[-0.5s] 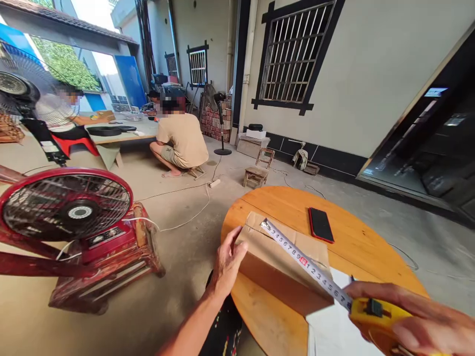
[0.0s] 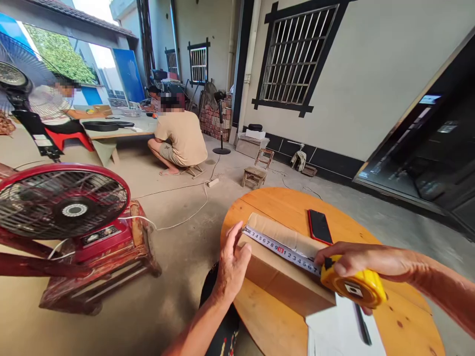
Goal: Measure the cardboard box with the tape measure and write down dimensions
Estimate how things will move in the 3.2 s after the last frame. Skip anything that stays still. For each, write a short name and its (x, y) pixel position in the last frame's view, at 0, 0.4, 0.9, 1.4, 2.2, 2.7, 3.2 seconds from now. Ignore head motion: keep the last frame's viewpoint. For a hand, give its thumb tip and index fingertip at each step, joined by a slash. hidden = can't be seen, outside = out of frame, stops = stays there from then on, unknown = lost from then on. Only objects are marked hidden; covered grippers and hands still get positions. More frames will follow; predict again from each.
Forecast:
brown cardboard box: (286, 264) (286, 263) (284, 262) (286, 263) (285, 260) (285, 260) (276, 259)
yellow tape measure: (353, 282) (387, 295) (398, 306) (398, 303) hidden hidden (346, 334)
left hand: (247, 243)/(243, 224) (248, 243)/(249, 231) (248, 244)/(248, 231) (248, 244)/(247, 230) (256, 257)/(249, 239) (255, 258)/(245, 234) (244, 255)/(239, 239)
right hand: (338, 269)/(318, 268) (375, 290)/(346, 285) (391, 304)/(357, 295) (389, 300)/(354, 289) unknown

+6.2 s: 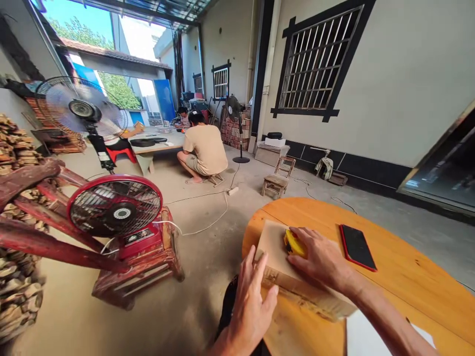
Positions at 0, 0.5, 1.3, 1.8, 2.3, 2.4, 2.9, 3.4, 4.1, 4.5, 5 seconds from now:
brown cardboard box: (301, 272) (301, 262) (290, 242) stops
yellow tape measure: (295, 243) (297, 230) stops
black pen: outside outside outside outside hidden hidden outside outside (417, 316) outside outside
left hand: (265, 286)/(265, 254) (260, 255)/(268, 236) outside unknown
right hand: (293, 254)/(290, 230) (332, 285)/(339, 270) outside unknown

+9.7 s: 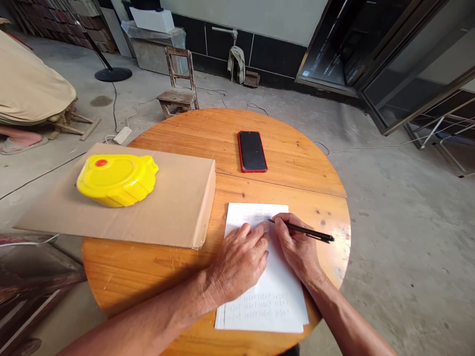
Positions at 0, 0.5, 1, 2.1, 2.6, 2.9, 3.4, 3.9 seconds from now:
black pen: (301, 229) (308, 230) (304, 229) (309, 228) (305, 228) (306, 228) (311, 229) (323, 231)
right hand: (278, 220)/(273, 224) (283, 220)/(278, 224) (280, 219)/(275, 223) (285, 218)/(280, 223) (282, 219)/(277, 223) (282, 218)/(277, 222) (285, 219)/(281, 223) (300, 210)/(298, 213)

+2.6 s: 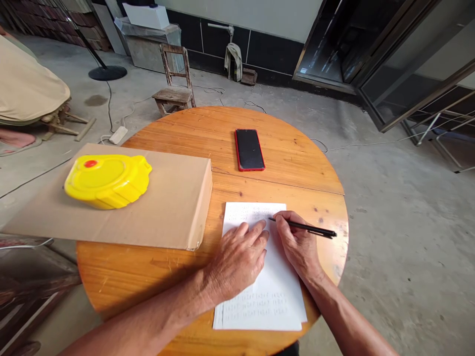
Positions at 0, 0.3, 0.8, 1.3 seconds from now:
black pen: (303, 226) (304, 226) (308, 227) (321, 229)
right hand: (279, 217)/(274, 221) (279, 217)/(275, 221) (283, 217)/(278, 222) (297, 209)/(296, 211)

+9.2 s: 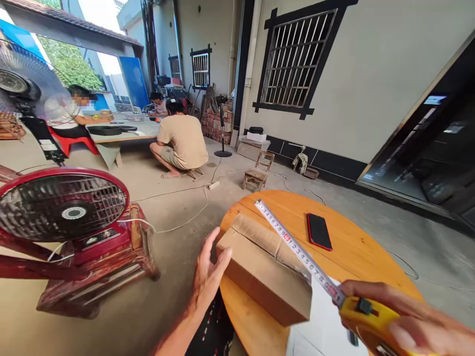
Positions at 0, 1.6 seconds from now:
brown cardboard box: (266, 267) (271, 246)
yellow tape measure: (375, 326) outside
left hand: (227, 249)/(219, 231) (239, 252)/(239, 239)
right hand: (383, 316)/(344, 292) (316, 339)/(290, 330)

